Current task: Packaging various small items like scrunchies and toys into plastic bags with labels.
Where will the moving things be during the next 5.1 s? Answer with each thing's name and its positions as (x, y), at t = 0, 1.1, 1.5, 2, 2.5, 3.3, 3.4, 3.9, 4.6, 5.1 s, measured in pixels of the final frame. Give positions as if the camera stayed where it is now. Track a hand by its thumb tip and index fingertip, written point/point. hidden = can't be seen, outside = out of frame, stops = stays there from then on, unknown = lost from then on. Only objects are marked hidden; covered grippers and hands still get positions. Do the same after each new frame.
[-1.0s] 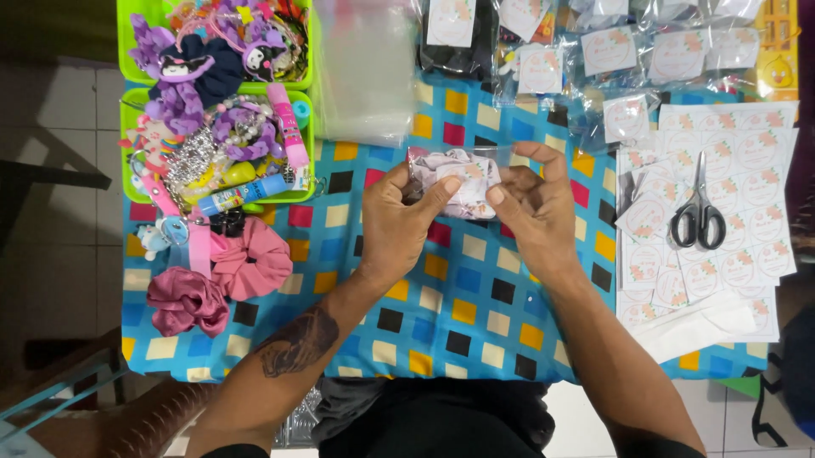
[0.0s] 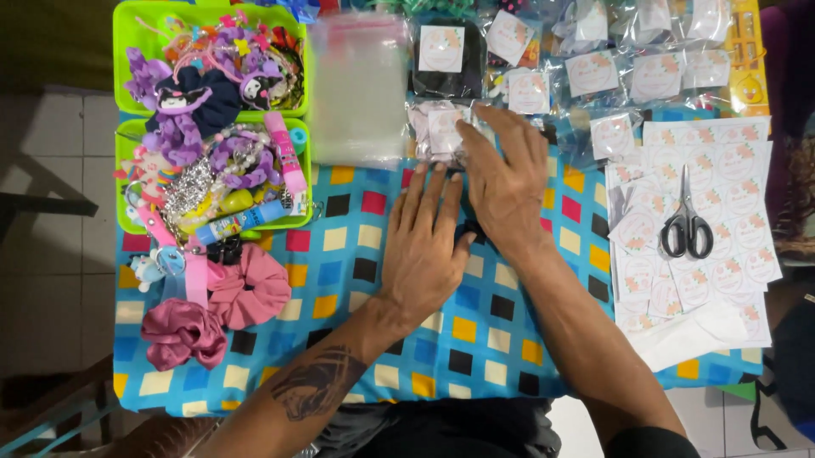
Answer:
small clear plastic bag: hidden (358, 103) (415, 136) (489, 259) (467, 269) (462, 278) (466, 276) (467, 275) (471, 278) (467, 289)
left hand: (474, 230)/(459, 176) (459, 228)/(466, 222) (444, 208)/(445, 227) (478, 244)/(488, 231) (487, 257)/(484, 244) (481, 243)/(481, 211) (480, 244)/(478, 212) (484, 246)/(476, 222) (485, 234)/(481, 224) (489, 239)/(492, 239)
right hand: (469, 139)/(457, 126) (389, 136)/(403, 135) (407, 124)/(415, 130) (539, 213)/(540, 185) (505, 231)/(506, 224) (505, 237)/(499, 231) (503, 236)/(498, 226) (501, 239)/(504, 227) (510, 231)/(505, 232) (505, 259)/(504, 257)

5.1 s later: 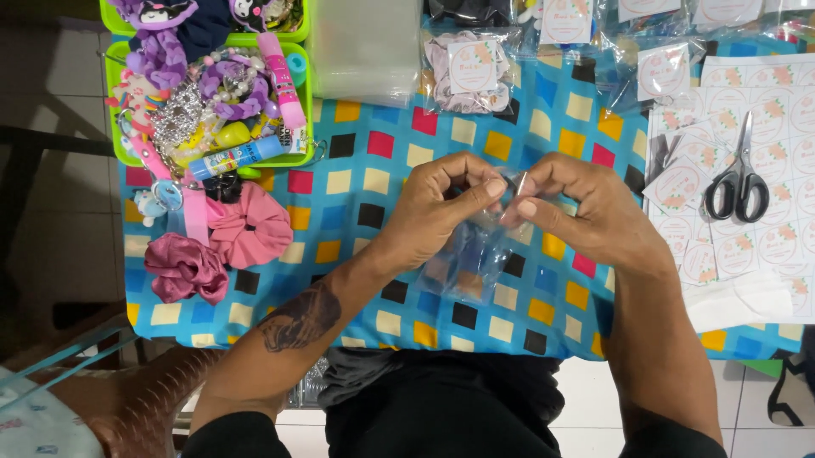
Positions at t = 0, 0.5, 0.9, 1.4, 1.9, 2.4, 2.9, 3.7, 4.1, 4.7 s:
small clear plastic bag: (474, 239) (487, 217) (486, 217) (502, 226) (484, 252) (478, 245) (502, 213) (485, 246) (485, 239) (472, 245)
pink tube keychain: (281, 80) (281, 80) (281, 80) (281, 80) (281, 80) (281, 80) (277, 75) (530, 182) (510, 197) (484, 226)
left hand: (503, 184)/(506, 184) (497, 206)/(499, 174) (501, 206)/(496, 169) (515, 221)/(509, 130) (498, 203)/(501, 190) (489, 190)/(490, 186) (490, 193)/(488, 199) (498, 182)/(495, 196) (495, 179)/(482, 191) (493, 176)/(475, 189)
right hand: (518, 208)/(518, 206) (522, 183)/(529, 170) (528, 188)/(530, 185) (540, 197)/(535, 200) (513, 199)/(500, 196) (471, 153)/(468, 147) (291, 118)/(293, 87) (571, 162)/(554, 153) (538, 185)/(535, 173) (515, 220)/(503, 210)

